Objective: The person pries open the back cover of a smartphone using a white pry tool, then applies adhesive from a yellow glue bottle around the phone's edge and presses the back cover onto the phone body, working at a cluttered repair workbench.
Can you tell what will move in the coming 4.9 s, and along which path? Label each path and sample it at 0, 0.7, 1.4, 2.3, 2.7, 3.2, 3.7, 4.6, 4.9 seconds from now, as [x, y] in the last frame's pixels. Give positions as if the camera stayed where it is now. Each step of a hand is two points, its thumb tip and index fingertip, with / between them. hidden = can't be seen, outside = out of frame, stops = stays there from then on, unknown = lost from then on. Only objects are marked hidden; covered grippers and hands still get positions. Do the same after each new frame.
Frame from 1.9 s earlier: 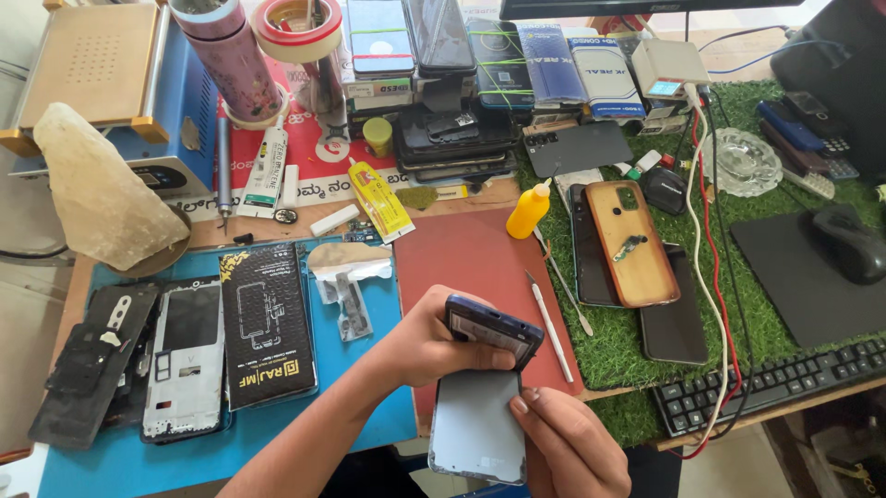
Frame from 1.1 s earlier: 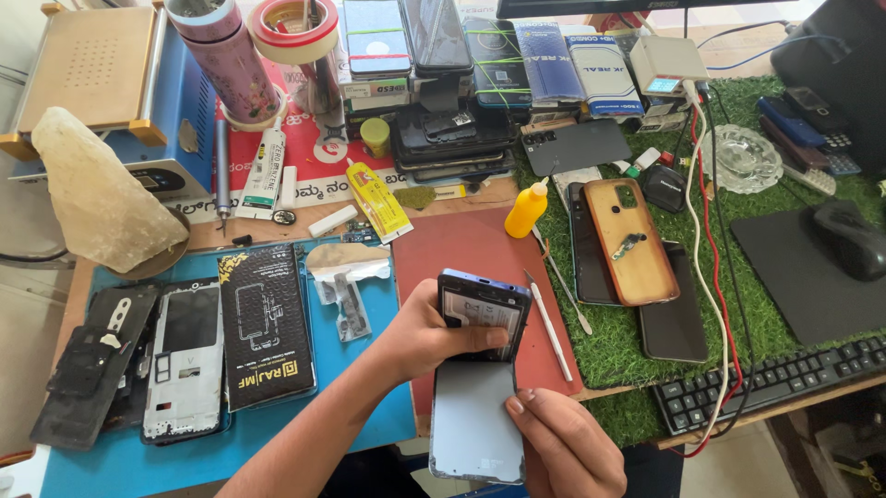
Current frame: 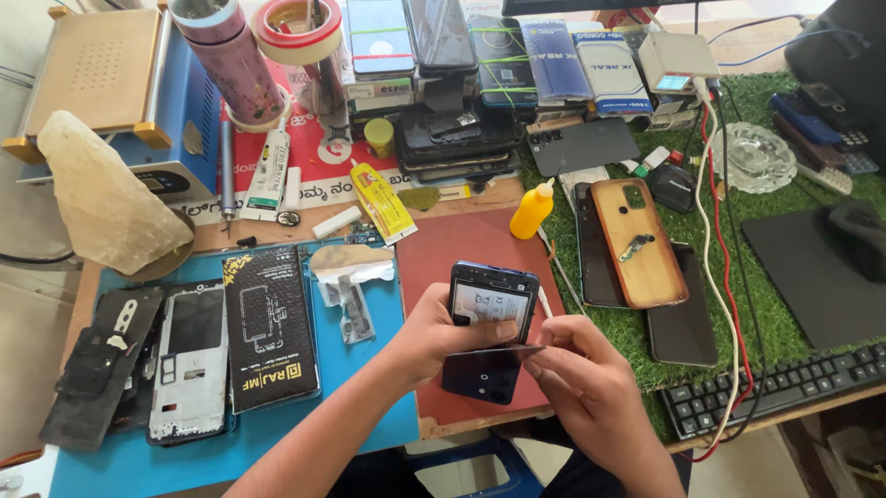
dark blue smartphone: [489, 329] [493, 335] [489, 331] [459, 307] [456, 298] [452, 298] [456, 300] [457, 289] [461, 286]
dark blue phone back cover: [487, 371] [490, 380] [487, 369] [456, 355] [454, 326] [452, 324] [455, 325] [459, 312] [464, 304]
thin black adhesive strip: hidden hidden [539, 363] [526, 384] [532, 358] [538, 328] [532, 363] hidden hidden
left hand: [508, 330]/[514, 315] [513, 340]/[518, 323] [511, 334]/[514, 314] [477, 300]/[476, 281] [461, 284]/[471, 269] [460, 279]/[469, 267] [460, 281]/[471, 266] [459, 271]/[474, 264] [466, 270]/[477, 261]
right hand: [532, 372]/[528, 354] [544, 383]/[532, 360] [565, 361]/[570, 355] [553, 420]/[556, 410] [578, 376]/[584, 366] [556, 337]/[570, 336] [594, 337]/[579, 325] [509, 460]/[511, 442] outside

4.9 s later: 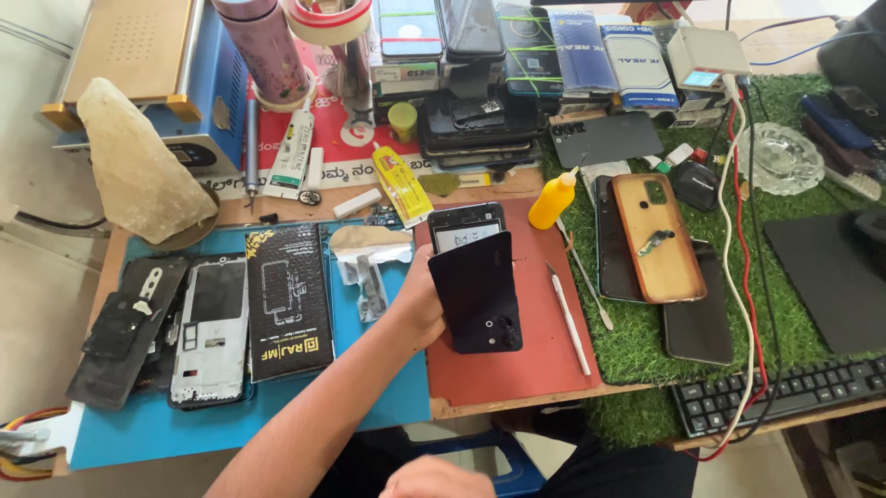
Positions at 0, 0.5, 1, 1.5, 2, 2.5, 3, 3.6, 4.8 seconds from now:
dark blue smartphone: [475, 274] [483, 274] [482, 275] [484, 279] [500, 294] [499, 292] [504, 291] [543, 385] [542, 392]
dark blue phone back cover: [478, 292] [485, 293] [484, 294] [484, 304] [501, 346] [503, 346] [505, 346] hidden hidden
left hand: [481, 259]/[492, 251] [489, 260]/[496, 252] [489, 262]/[496, 252] [492, 270]/[502, 261] [517, 317]/[521, 302] [517, 312]/[521, 299] [519, 311]/[521, 297] [553, 404]/[582, 416] [545, 413]/[572, 433]
right hand: outside/[399, 496] [479, 453]/[463, 436] [476, 460]/[459, 439] [487, 444]/[495, 440] [528, 354]/[535, 324] [542, 359]/[529, 329] [542, 362]/[531, 333] [594, 369]/[556, 342] [599, 396]/[559, 362]

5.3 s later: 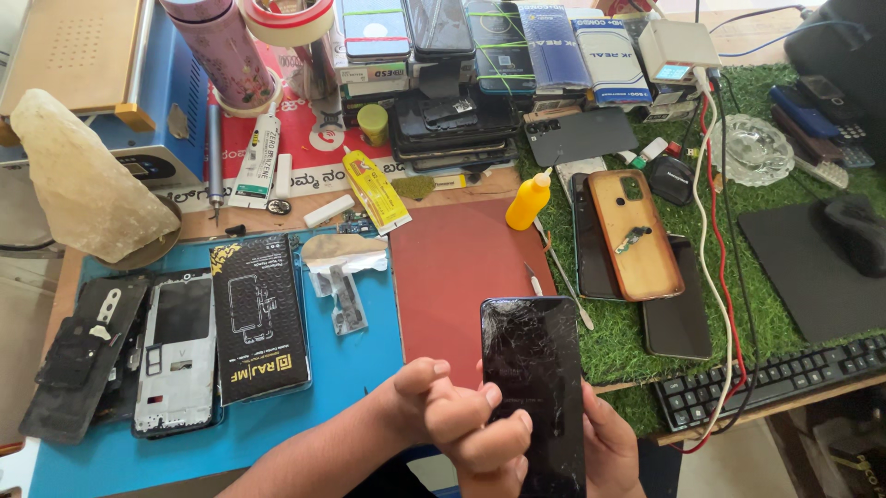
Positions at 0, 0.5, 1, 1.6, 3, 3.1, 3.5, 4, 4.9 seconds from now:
dark blue smartphone: [534, 391] [479, 333] [471, 299] [514, 344] [486, 311] [484, 309] [475, 303] stops
dark blue phone back cover: hidden [508, 386] [474, 314] [534, 397] [509, 412] [509, 413] [508, 418] [508, 425] [505, 435]
left hand: [508, 416]/[515, 447] [510, 348]/[513, 327] [470, 298]/[480, 283] [518, 358]/[531, 339] [507, 326]/[502, 307] [503, 321]/[502, 303] [495, 308]/[497, 291] [492, 299]/[492, 292] [492, 299]/[492, 290]
right hand: [588, 392]/[547, 369] [576, 356]/[535, 361] [519, 394]/[546, 324] [546, 379]/[566, 330] [531, 403]/[534, 382] [531, 407]/[533, 383] [526, 420]/[533, 391] [527, 441]/[533, 403] [532, 451]/[535, 416]

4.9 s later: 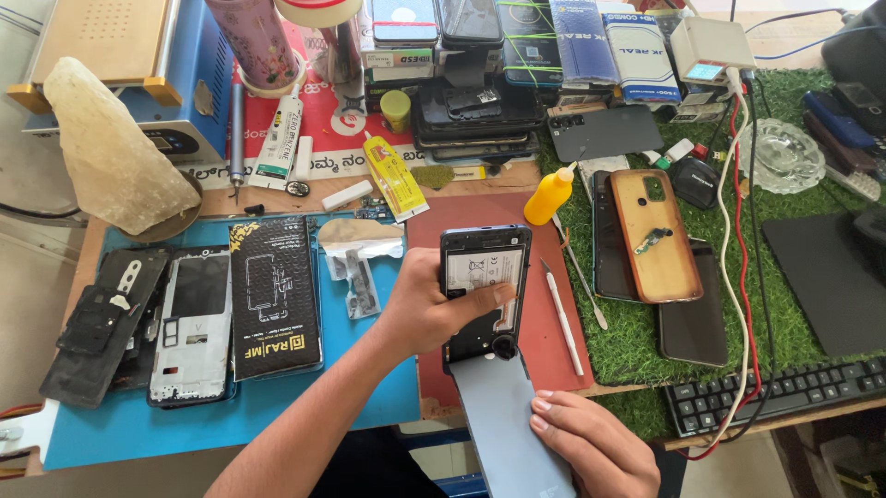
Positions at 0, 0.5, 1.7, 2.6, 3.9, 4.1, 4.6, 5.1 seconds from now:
dark blue smartphone: [483, 293] [480, 293] [489, 306] [482, 298] [486, 294] [489, 292] [473, 275] [509, 327]
dark blue phone back cover: [509, 429] [507, 431] [498, 341] [493, 345] [494, 318] [494, 321] [484, 312] [510, 380]
left hand: [505, 292]/[505, 284] [503, 291]/[503, 289] [508, 299]/[508, 290] [503, 287]/[507, 277] [495, 289]/[502, 276] [496, 294]/[506, 274] [494, 281]/[493, 263] [510, 335]/[511, 309]
right hand: [536, 446]/[540, 412] [538, 451]/[538, 419] [523, 357]/[533, 346] [514, 372]/[536, 361] [525, 351]/[539, 320] [541, 357]/[548, 329] [561, 340]/[569, 316] [582, 208]/[626, 179]

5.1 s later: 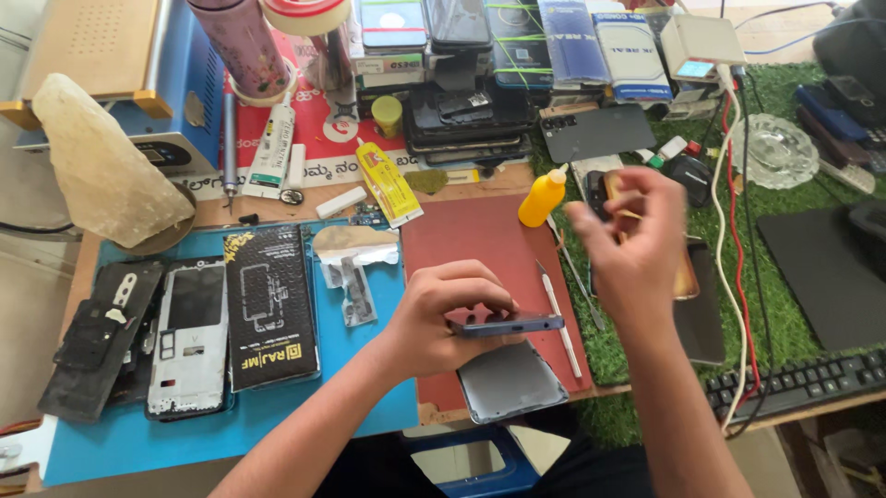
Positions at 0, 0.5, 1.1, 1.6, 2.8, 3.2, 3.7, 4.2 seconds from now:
dark blue smartphone: [507, 329] [498, 318] [489, 271] [493, 271] [498, 269] [499, 273] stops
dark blue phone back cover: [509, 382] [486, 403] [478, 382] [473, 380] [475, 371] [465, 382] [461, 387] [459, 387]
yellow squeeze bottle with needle tip: [543, 198] [543, 198] [543, 198] [543, 198] [592, 392] stops
left hand: [508, 337]/[508, 311] [510, 334]/[505, 307] [507, 276]/[495, 259] [495, 278]/[489, 265] [503, 332]/[476, 247] [496, 344]/[463, 246] [493, 351]/[466, 246] [492, 349]/[469, 240]
right hand: [577, 208]/[620, 178] [522, 376]/[514, 356] [516, 371]/[510, 352] [522, 373]/[509, 351] [569, 402]/[596, 361] [580, 399]/[601, 358] stops

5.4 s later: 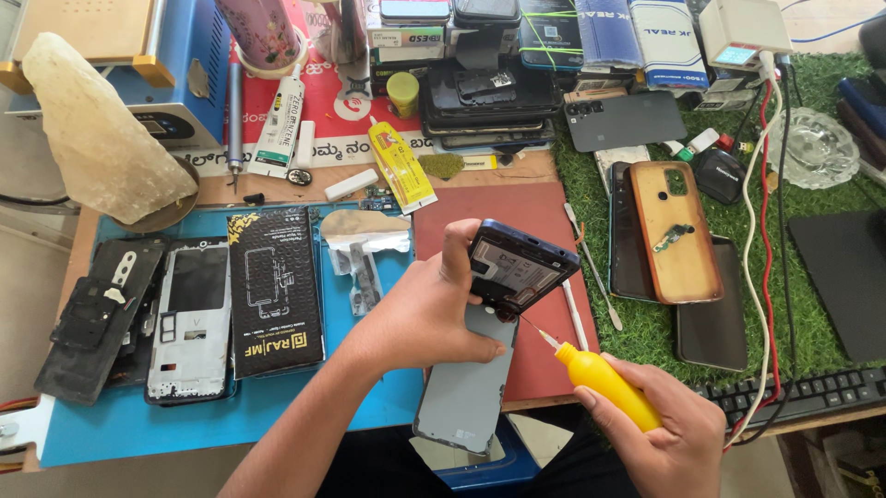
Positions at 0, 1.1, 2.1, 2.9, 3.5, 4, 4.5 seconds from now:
yellow squeeze bottle with needle tip: [609, 389] [619, 393] [625, 347] [540, 233] stops
left hand: [501, 347]/[480, 221] [505, 346]/[482, 221] [504, 347]/[479, 213] [499, 344]/[478, 219] [501, 306]/[508, 285] [500, 307]/[509, 284] [503, 307]/[510, 278]
right hand: [588, 394]/[608, 357] [598, 401]/[616, 359] [613, 371]/[645, 331] [542, 339]/[547, 319] [512, 345]/[515, 340] [510, 347]/[513, 345] [512, 356]/[512, 348]

